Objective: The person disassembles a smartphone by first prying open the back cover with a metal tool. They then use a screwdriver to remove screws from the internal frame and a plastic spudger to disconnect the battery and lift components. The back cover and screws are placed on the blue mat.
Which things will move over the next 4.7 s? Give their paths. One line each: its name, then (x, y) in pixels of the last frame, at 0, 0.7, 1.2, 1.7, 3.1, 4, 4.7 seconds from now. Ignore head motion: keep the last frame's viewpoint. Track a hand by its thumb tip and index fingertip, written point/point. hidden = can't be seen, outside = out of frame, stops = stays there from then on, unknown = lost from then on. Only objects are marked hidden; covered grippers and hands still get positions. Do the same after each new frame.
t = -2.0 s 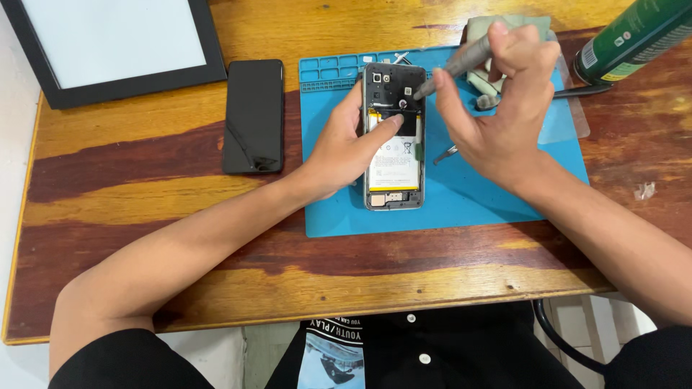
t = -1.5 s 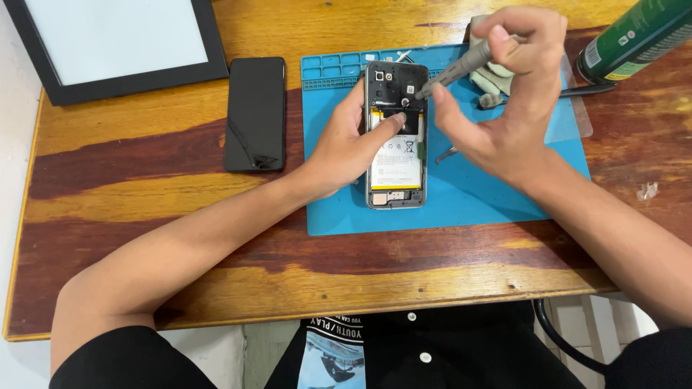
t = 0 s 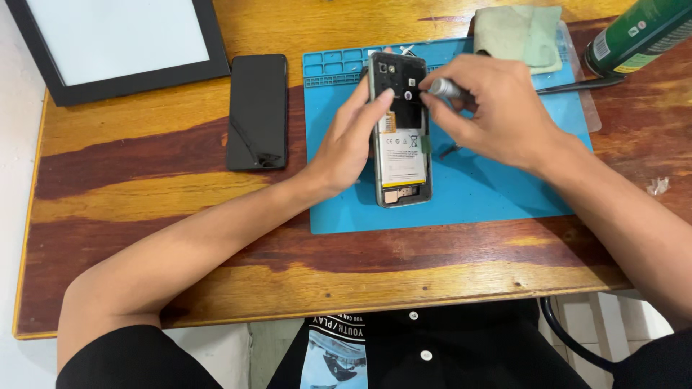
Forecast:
opened smartphone body with white battery: (401, 134) (406, 136) (419, 139) (403, 144) (388, 149) (391, 149) (386, 146)
phone mid-frame with black top plate: (400, 107) (401, 118) (398, 121) (395, 124) (378, 124) (388, 116) (434, 52)
silver precision screwdriver: (446, 89) (444, 100) (464, 78) (443, 125) (477, 102) (450, 121) (515, 50)
small black speaker module: (404, 193) hidden hidden (467, 213) (458, 118) hidden (449, 114)
left hand: (387, 97)/(403, 68) (404, 111)/(392, 62) (388, 96)/(392, 89) (339, 78)/(377, 78) (361, 78)/(386, 62) (397, 115)/(392, 64) (318, 63)/(391, 63)
right hand: (428, 101)/(431, 89) (438, 111)/(427, 94) (443, 83)/(450, 85) (423, 165)/(417, 130) (471, 134)/(472, 100) (438, 146)/(449, 146) (498, 61)/(494, 72)

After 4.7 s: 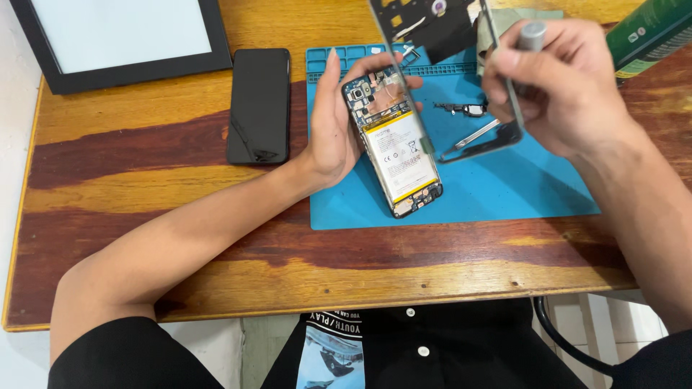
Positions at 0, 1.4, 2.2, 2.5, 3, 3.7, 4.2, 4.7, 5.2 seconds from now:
phone mid-frame with black top plate: (446, 49) (380, 106) (382, 107) (383, 108) (381, 108) (385, 108) (388, 119) stops
silver precision screwdriver: (530, 49) (493, 69) (480, 31) (468, 53) (446, 91) stops
flat metal pry tool: (477, 134) (477, 134) (477, 134) (477, 134) (482, 131) (479, 67) (509, 30) (472, 107) (448, 121)
left hand: (327, 55)/(400, 59) (348, 63)/(406, 65) (353, 65)/(407, 71) (353, 65)/(407, 71) (350, 63)/(407, 67) (359, 67)/(409, 63) (386, 86)/(401, 48) (355, 74)/(399, 51) (340, 104)/(404, 55)
right hand: (510, 59)/(505, 71) (496, 29)/(475, 66) (498, 30)/(494, 23) (485, 63)/(479, 46) (472, 150)/(465, 131) (498, 65)/(476, 55) (496, 35)/(493, 18) (424, 121)/(417, 110) (415, 131)/(408, 124)

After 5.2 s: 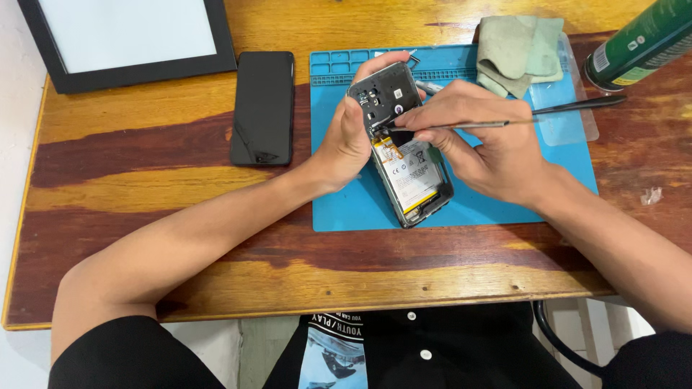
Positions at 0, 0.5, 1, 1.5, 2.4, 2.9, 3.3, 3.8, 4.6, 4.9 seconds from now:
phone mid-frame with black top plate: (396, 123) (394, 126) (391, 127) (391, 127) (394, 126) (392, 125) (438, 70) (492, 68) (489, 47) (489, 47)
flat metal pry tool: (452, 126) (450, 116) (461, 120) (446, 128) (417, 65) (442, 86) (500, 41) (500, 28) (522, 71) (515, 73)
left hand: (343, 107)/(408, 59) (348, 99)/(406, 60) (348, 100)/(404, 63) (344, 92)/(406, 62) (342, 87)/(407, 63) (341, 77)/(402, 66) (334, 68)/(398, 53) (358, 69)/(417, 67) (364, 74)/(421, 67) (366, 75)/(422, 68)
right hand: (418, 135)/(410, 127) (416, 127)/(417, 120) (411, 130)/(415, 124) (404, 139)/(404, 130) (409, 77)/(408, 88) (392, 211)/(450, 141) (431, 146)/(488, 103) (462, 111)/(524, 71) (470, 93)/(464, 92) (461, 93)/(456, 92)

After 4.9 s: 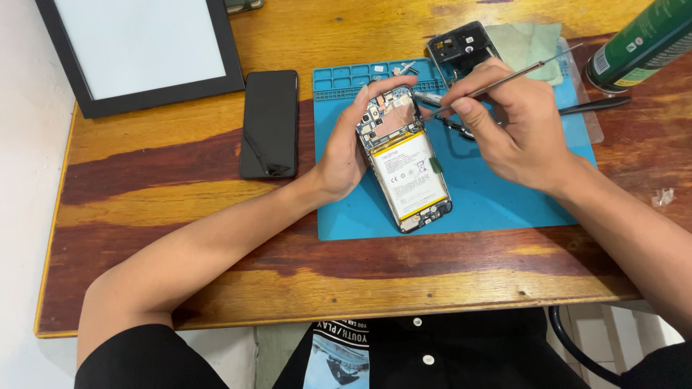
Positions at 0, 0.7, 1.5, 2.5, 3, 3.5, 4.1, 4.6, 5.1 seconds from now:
phone mid-frame with black top plate: (472, 73) (472, 73) (472, 73) (472, 73) (472, 73) (472, 73) (472, 73) (482, 62) (483, 53)
flat metal pry tool: (504, 80) (426, 56) (432, 54) (424, 62) (427, 60) (481, 49) (467, 108) stops
black-handled toothbrush: (575, 109) (575, 109) (575, 109) (575, 109) (575, 109) (575, 109) (561, 118) (602, 118) (610, 64)
left hand: (360, 89)/(414, 79) (364, 94)/(412, 86) (380, 100)/(413, 86) (381, 99)/(411, 91) (381, 101)/(415, 90) (383, 102)/(417, 92) (373, 97)/(414, 92) (373, 94)/(411, 91) (408, 135)/(414, 78)
right hand: (452, 102)/(448, 101) (423, 66)/(417, 82) (419, 69)/(415, 90) (412, 80)/(412, 96) (415, 72)/(414, 96) (477, 68)/(511, 80) (550, 124)/(545, 98) (578, 117)/(580, 96) (599, 74)/(615, 58)

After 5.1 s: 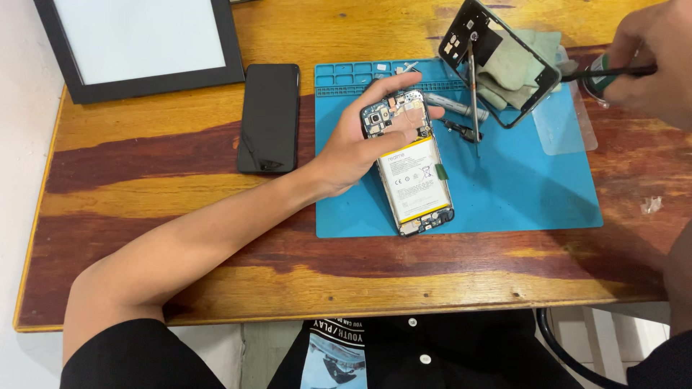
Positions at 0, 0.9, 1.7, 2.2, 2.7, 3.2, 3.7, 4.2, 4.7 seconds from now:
opened smartphone body with white battery: (407, 163) (409, 168) (406, 172) (401, 175) (401, 179) (388, 179) (393, 186) (392, 190) (391, 193)
phone mid-frame with black top plate: (493, 56) (484, 71) stops
black-handled toothbrush: (622, 72) (517, 107) (487, 125) (491, 124) (476, 134) (468, 131) (467, 134) (466, 120) (455, 129)
left hand: (415, 135)/(423, 78) (422, 144)/(426, 96) (386, 93)/(421, 98) (383, 90)/(421, 100) (383, 93)/(421, 107) (362, 79)/(415, 108) (363, 82)/(421, 116) (363, 84)/(426, 122) (353, 81)/(426, 125)
right hand: (601, 83)/(617, 68) (509, 119)/(490, 97) (463, 131)/(470, 124) (460, 132)/(471, 123) (441, 141)/(453, 131) (436, 140)/(451, 131) (437, 141)/(456, 136) (441, 126)/(466, 122) (432, 134)/(454, 133)

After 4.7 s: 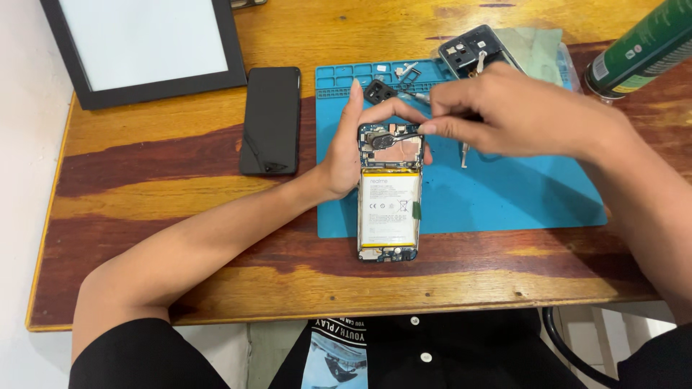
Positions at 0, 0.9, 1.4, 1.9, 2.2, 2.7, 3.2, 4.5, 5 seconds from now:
opened smartphone body with white battery: (389, 192) (387, 192) (387, 194) (388, 194) (388, 194) (389, 187) (375, 163) (396, 214) (417, 196)
black-handled toothbrush: (446, 128) (456, 142) (451, 147) (465, 140) (451, 146) (495, 130) (492, 125) (493, 139) (470, 132)
left hand: (350, 82)/(424, 125) (357, 83)/(424, 127) (358, 85)/(424, 128) (363, 87)/(424, 129) (364, 87)/(425, 128) (363, 84)/(421, 122) (334, 77)/(389, 83) (335, 198)/(395, 134) (379, 206)/(401, 130)
right hand: (429, 133)/(452, 132) (434, 151)/(459, 142) (432, 154)/(450, 148) (442, 150)/(469, 143) (432, 152)/(457, 149) (466, 135)/(495, 144) (478, 127)/(503, 140) (462, 168)/(456, 158) (462, 142)/(464, 124)

